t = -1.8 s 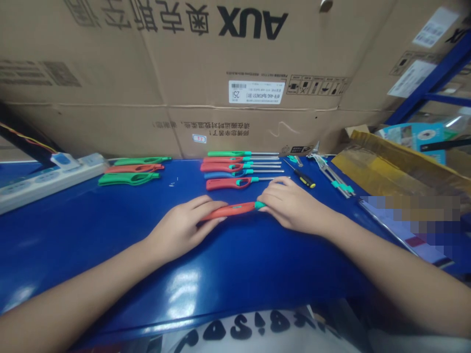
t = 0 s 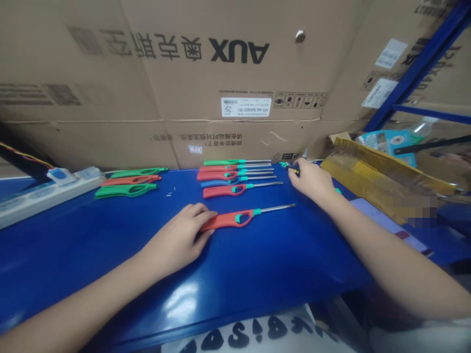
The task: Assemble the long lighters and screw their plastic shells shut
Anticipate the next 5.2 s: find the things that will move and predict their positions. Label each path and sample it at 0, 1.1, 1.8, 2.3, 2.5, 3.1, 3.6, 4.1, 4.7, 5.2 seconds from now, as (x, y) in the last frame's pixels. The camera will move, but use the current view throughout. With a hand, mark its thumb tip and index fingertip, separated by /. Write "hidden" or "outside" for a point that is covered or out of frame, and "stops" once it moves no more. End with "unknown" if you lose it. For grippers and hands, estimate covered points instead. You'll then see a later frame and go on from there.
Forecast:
red long lighter: (235, 219) (243, 224) (253, 227) (250, 226) (250, 226) (251, 227) (247, 230) (245, 230) stops
black and yellow screwdriver: (293, 169) (204, 171) (254, 189) (250, 194) (251, 194) (244, 195) (183, 210) (216, 198) (215, 204) (215, 205)
left hand: (212, 229)/(220, 217) (222, 240)/(233, 222) (230, 243)/(238, 223) (229, 234)/(231, 232) (230, 233)/(231, 234) (232, 239)/(233, 240) (234, 245)/(233, 243) (235, 252)/(237, 219) (230, 244)/(236, 229) (231, 245)/(231, 232)
right hand: (290, 171)/(292, 169) (206, 170)/(205, 170) (260, 170)/(258, 181) (258, 176)/(255, 187) (259, 174)/(256, 186) (251, 183)/(253, 190) (217, 212)/(215, 176) (230, 205)/(230, 167) (227, 215)/(226, 175) (225, 216)/(222, 177)

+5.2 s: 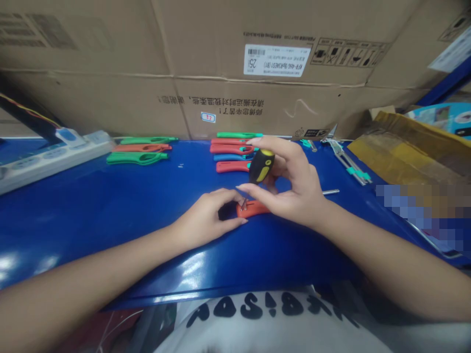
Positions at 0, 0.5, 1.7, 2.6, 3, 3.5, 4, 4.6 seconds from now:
red long lighter: (258, 208) (260, 208) (267, 210) stops
black and yellow screwdriver: (260, 167) (258, 168) (262, 171) (257, 169) (259, 178) (266, 177) (260, 178) (263, 175)
left hand: (245, 220)/(245, 208) (247, 223)/(247, 211) (250, 225)/(252, 214) stops
right hand: (246, 189)/(249, 141) (250, 183)/(244, 145) (259, 175)/(241, 152) (263, 175)/(239, 147) (261, 178)/(243, 156) (263, 179)/(246, 158) (259, 183)/(244, 159) (268, 173)/(247, 159)

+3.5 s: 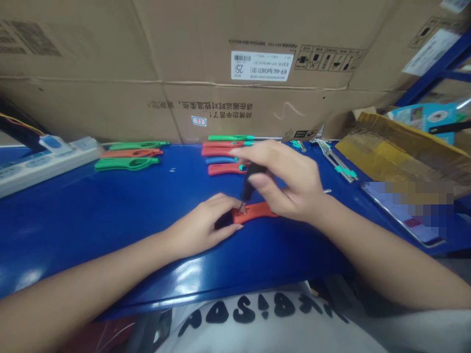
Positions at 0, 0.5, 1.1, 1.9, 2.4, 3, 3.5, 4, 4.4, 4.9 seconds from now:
red long lighter: (261, 211) (259, 211) (261, 210) (261, 210) (260, 211) (253, 212) (249, 214) (256, 207) (256, 207) (248, 191)
black and yellow screwdriver: (251, 179) (245, 181) (248, 177) (247, 179) (255, 179) (239, 185) (243, 175) (319, 127) (314, 145) hidden
left hand: (241, 225)/(246, 213) (240, 227)/(246, 213) (241, 226)/(247, 213) (241, 226)/(247, 213) (241, 226)/(246, 213) (242, 225)/(244, 216) (242, 226)/(245, 213) (233, 221)/(241, 206) (235, 218)/(241, 202) (226, 195)/(231, 185)
right hand: (248, 181)/(232, 161) (244, 185)/(229, 162) (252, 175)/(232, 162) (248, 180)/(231, 164) (240, 193)/(232, 169) (240, 188)/(216, 171) (237, 190)/(223, 163) (303, 132)/(306, 123) (306, 148)/(306, 147) (299, 163)/(293, 157)

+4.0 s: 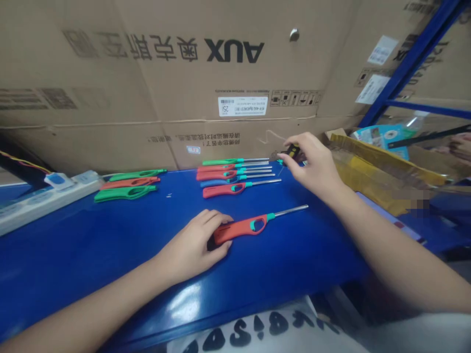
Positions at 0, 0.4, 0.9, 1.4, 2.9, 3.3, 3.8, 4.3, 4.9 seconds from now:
red long lighter: (248, 227) (248, 226) (239, 211) (230, 187) stops
black and yellow screwdriver: (293, 153) (297, 164) hidden hidden (294, 179) stops
green lighter shell half: (124, 193) (124, 193) (124, 193) (124, 193) (147, 218) (215, 230) (208, 243) (229, 236) (239, 213)
green lighter shell half: (124, 197) (124, 197) (124, 197) (124, 197) (148, 222) (215, 235) (208, 250) (229, 241) (240, 218)
red lighter shell: (130, 182) (130, 182) (130, 182) (130, 182) (130, 182) (130, 182) (136, 207) (136, 182) (131, 184)
left hand: (228, 242)/(234, 226) (230, 239)/(234, 223) (220, 217)/(224, 206) (216, 186)/(219, 182) (149, 223)/(143, 227) (210, 244)/(209, 244) (144, 205)/(136, 201) (146, 179)/(142, 175) (229, 223)/(231, 208)
right hand: (281, 157)/(282, 150) (290, 167)/(290, 166) (287, 180)/(281, 175) (287, 181)/(281, 175) (255, 209)/(245, 208) (241, 240)/(225, 228) (239, 244)/(236, 238) (252, 236)/(254, 227) (258, 224)/(261, 214)

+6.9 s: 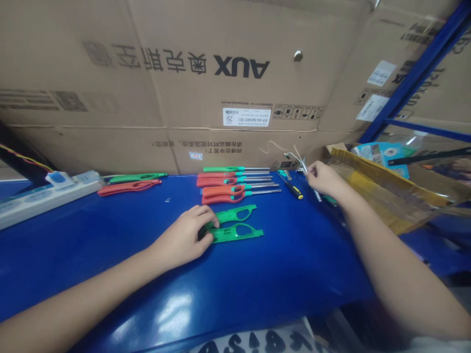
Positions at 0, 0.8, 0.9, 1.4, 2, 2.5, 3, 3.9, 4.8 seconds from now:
green lighter shell half: (231, 215) (222, 211) stops
metal lighter tube with wires: hidden (248, 212) (248, 211) (247, 222) (248, 222) (249, 228) (248, 231) (253, 231) (252, 231)
left hand: (208, 232)/(219, 230) (217, 223)/(220, 218) (215, 221)/(219, 217) (218, 224)/(219, 217) (217, 228)/(221, 224) (218, 231)/(223, 225) (220, 231)/(226, 225) (222, 227)/(225, 226) (215, 242)/(225, 231)

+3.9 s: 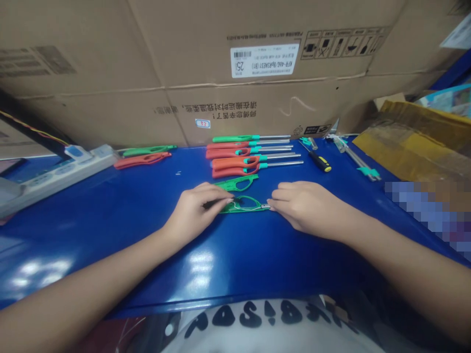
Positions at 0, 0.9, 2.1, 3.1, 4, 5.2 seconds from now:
green lighter shell half: (238, 206) (239, 208) (246, 218) stops
metal lighter tube with wires: (266, 207) (267, 207) (281, 209) (281, 209) (282, 208) (277, 209)
left hand: (232, 201)/(236, 200) (225, 215)/(236, 205) (236, 232)/(246, 218) (232, 230)/(250, 223) (235, 230)/(249, 222) (230, 232)/(247, 223)
right hand: (276, 207)/(274, 211) (275, 207)/(273, 211) (260, 218)/(261, 219) (264, 217)/(265, 221) (263, 220)/(262, 219) (262, 215)/(264, 218)

